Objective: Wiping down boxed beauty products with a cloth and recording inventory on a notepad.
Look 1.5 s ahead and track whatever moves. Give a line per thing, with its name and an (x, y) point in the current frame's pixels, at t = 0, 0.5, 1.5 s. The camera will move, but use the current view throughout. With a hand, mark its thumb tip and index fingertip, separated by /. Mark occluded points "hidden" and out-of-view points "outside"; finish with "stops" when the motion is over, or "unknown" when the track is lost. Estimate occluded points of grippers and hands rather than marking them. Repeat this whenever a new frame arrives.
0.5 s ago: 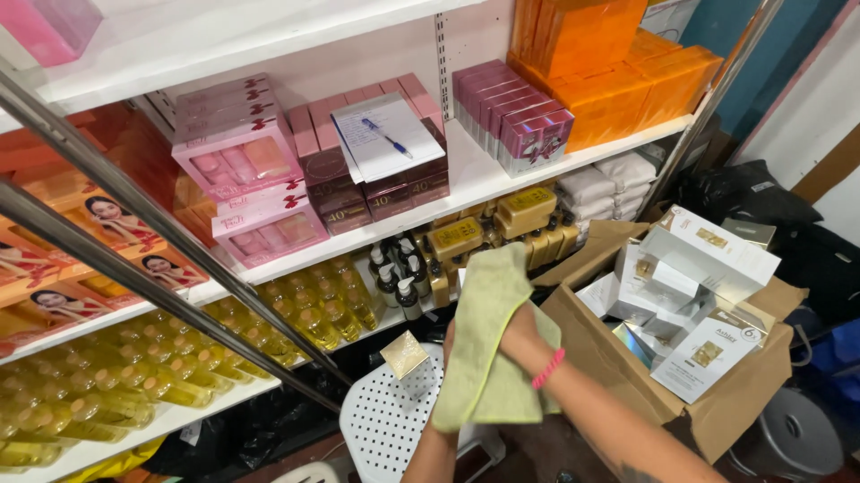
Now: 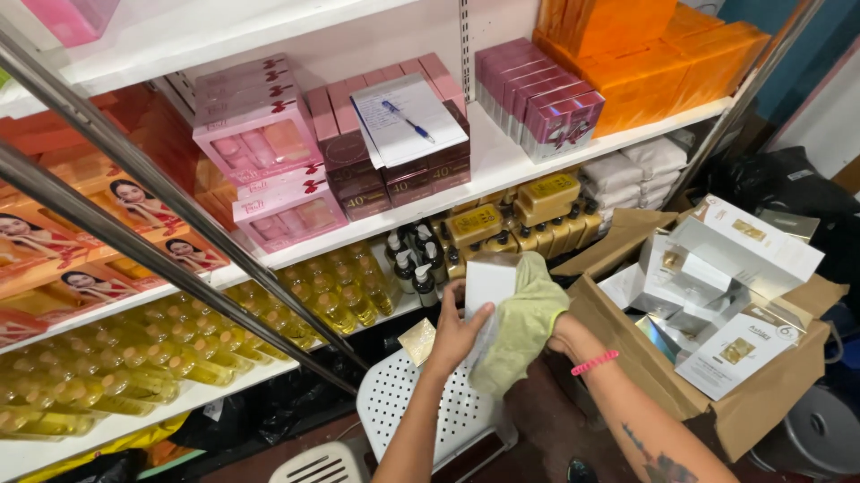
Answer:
light green cloth: (519, 326) (507, 328) (441, 381)
white product box with gold top: (488, 295) (476, 319) (392, 386)
left hand: (486, 300)/(461, 277) (479, 351)/(472, 287) (400, 406)/(385, 358)
right hand: (511, 304)/(503, 302) (480, 340)/(482, 297) (409, 390)/(418, 363)

